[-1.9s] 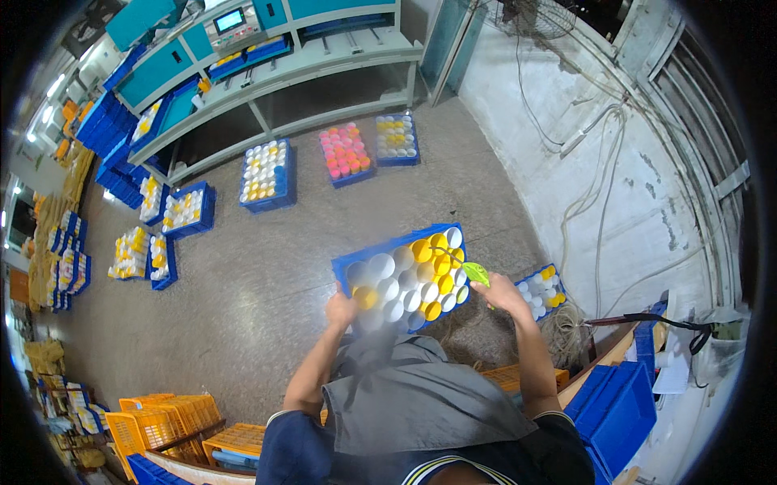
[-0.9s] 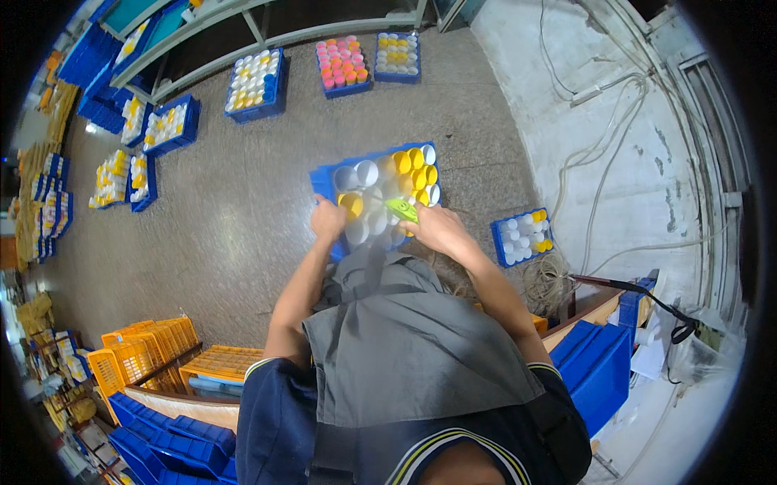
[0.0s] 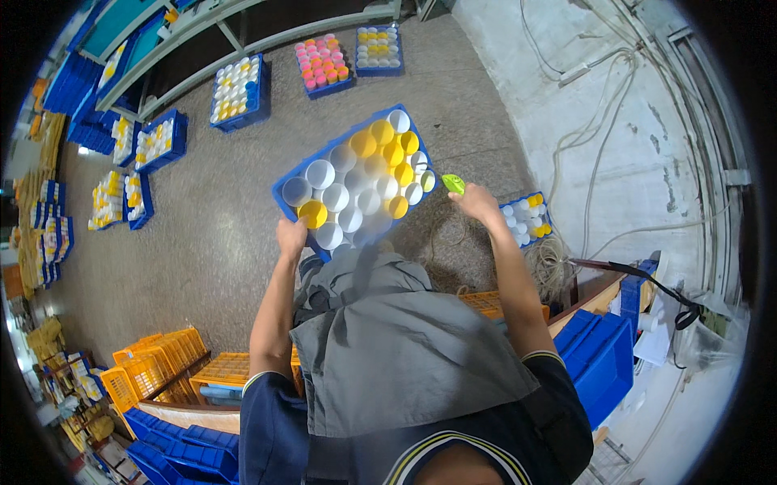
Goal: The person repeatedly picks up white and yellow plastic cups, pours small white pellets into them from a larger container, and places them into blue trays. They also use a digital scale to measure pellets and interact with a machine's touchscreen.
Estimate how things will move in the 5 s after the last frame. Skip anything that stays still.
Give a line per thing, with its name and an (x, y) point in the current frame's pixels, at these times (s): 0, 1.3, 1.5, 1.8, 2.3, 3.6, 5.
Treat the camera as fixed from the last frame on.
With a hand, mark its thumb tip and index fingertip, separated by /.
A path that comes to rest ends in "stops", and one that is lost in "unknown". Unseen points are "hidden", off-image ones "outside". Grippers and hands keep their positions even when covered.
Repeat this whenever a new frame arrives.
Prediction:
blue tray of white and yellow cups: (354, 179) (322, 184) (306, 185) (266, 176) (203, 176) (114, 128) (136, 39)
green air spray gun: (454, 184) (407, 229) (394, 232) (366, 229) (297, 191) (216, 97) outside
left hand: (304, 219)/(300, 223) (281, 220)/(281, 226) (273, 217)/(275, 224) (252, 207)/(256, 215) (204, 207)/(191, 216) (116, 176)/(119, 178) (141, 158)/(144, 161)
right hand: (449, 196)/(463, 196) (403, 243)/(419, 237) (382, 247)/(401, 238) (332, 235)/(351, 226) (230, 196)/(248, 184) (169, 94)/(183, 87) outside

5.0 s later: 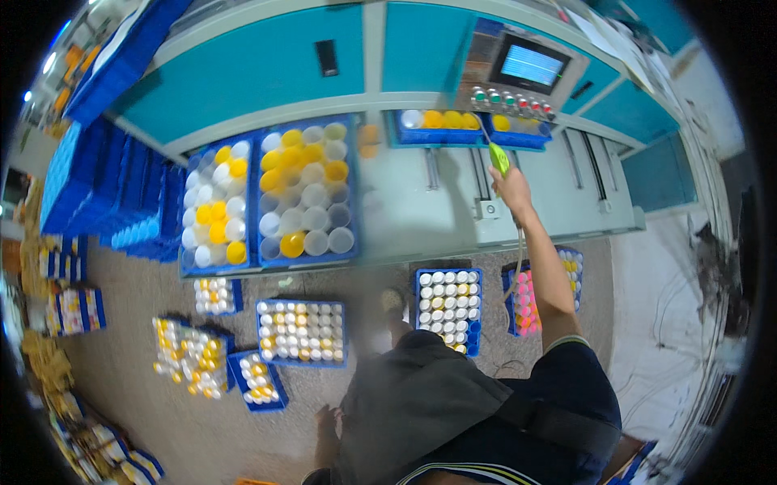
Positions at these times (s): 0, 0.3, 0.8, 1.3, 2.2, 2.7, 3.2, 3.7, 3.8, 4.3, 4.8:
green air spray gun: (499, 159) (385, 201) (479, 353) (501, 441) hidden hidden hidden (439, 467) stops
left hand: (329, 405)/(332, 406) (338, 387)/(341, 387) (317, 409)/(319, 411) (364, 367)/(359, 366) (374, 461)/(370, 454) outside outside outside outside outside outside
right hand: (482, 170)/(491, 176) (377, 239)/(394, 227) (470, 402)/(485, 398) outside outside (422, 448)/(425, 444) outside/(278, 483) outside outside outside outside

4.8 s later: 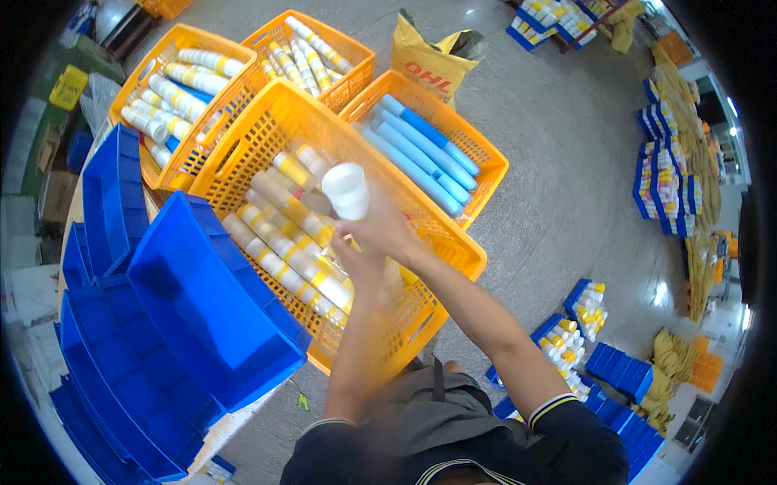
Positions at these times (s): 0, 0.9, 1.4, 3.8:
stack of white and yellow cups: (359, 224) (593, 364) (573, 422) (520, 356)
white plastic cup: hidden hidden (569, 431) (495, 379)
left hand: (370, 230)/(337, 220) (561, 370)/(585, 328) (560, 421)/(560, 409) (520, 346)/(521, 348)
right hand: (337, 228)/(350, 184) (594, 362)/(617, 343) (569, 434)/(576, 434) (499, 360)/(501, 364)

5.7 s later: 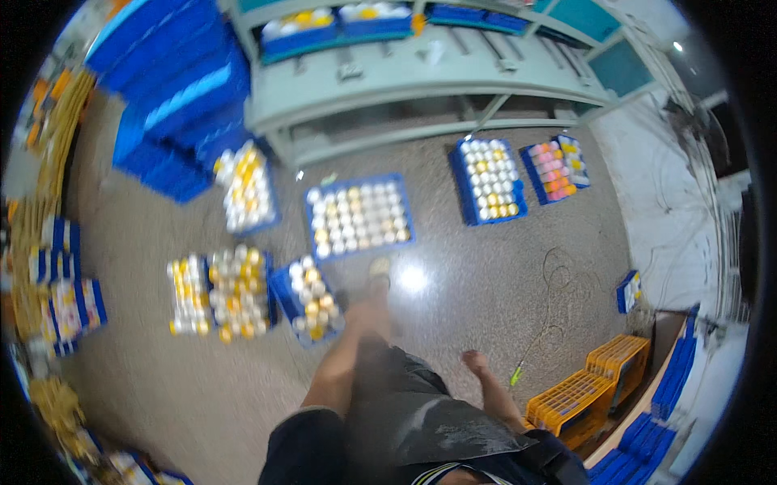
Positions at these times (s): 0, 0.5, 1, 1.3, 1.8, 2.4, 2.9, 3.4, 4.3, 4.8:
left hand: (374, 312)/(369, 308) (328, 264)/(325, 271) (394, 109)/(391, 117) (397, 97)/(394, 106) (396, 92)/(391, 101) (393, 88)/(387, 96) (381, 28)/(367, 36) outside outside unknown
right hand: (462, 356)/(462, 355) (496, 171)/(499, 177) outside outside outside outside outside outside (496, 7)/(497, 0) (457, 119)/(443, 112)

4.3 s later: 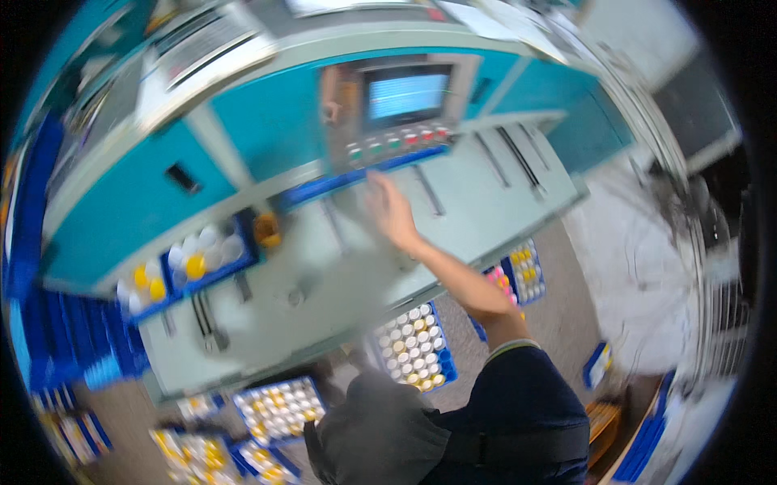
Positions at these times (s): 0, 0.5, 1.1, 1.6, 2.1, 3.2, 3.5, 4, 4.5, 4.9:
right hand: (370, 198)/(373, 176) (323, 420)/(308, 410) (328, 432)/(319, 421) outside outside outside unknown

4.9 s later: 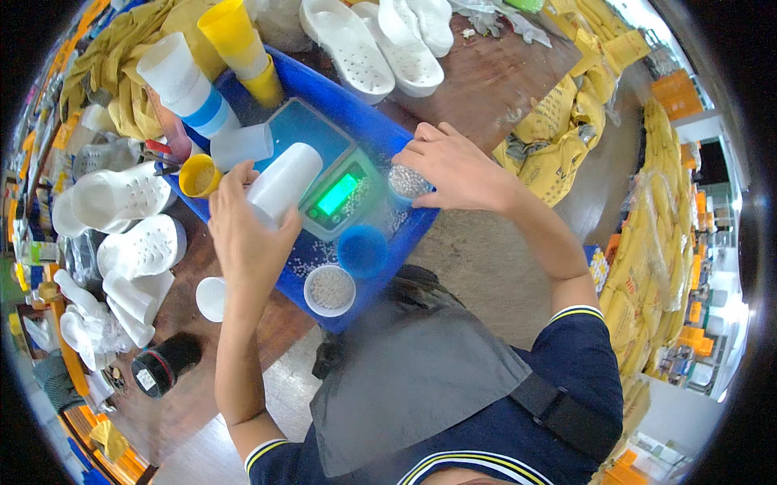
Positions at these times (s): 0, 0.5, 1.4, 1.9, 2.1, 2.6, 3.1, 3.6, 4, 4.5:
translucent white plastic cup: (283, 184) (306, 181) (354, 178) (365, 173) (369, 170) (370, 163) (369, 165) (365, 168) (363, 172) (359, 186)
light blue cup of white pellets: (408, 183) (407, 153) (372, 145) (374, 148) (378, 151) (380, 137) (364, 141) (367, 143) (376, 147) (411, 129)
left hand: (284, 210)/(250, 165) (322, 201)/(275, 141) (377, 206)/(326, 137) (383, 200)/(333, 133) (386, 198)/(338, 130) (391, 190)/(339, 123) (388, 190)/(335, 124) (383, 193)/(330, 126) (386, 196)/(334, 131) (382, 212)/(323, 128)
right hand: (422, 202)/(403, 166) (431, 178)/(400, 92) (393, 149)/(340, 106) (404, 158)/(344, 99) (406, 160)/(347, 102) (402, 158)/(353, 74) (398, 149)/(329, 90) (396, 148)/(337, 94) (402, 158)/(349, 98) (425, 163)/(410, 64)

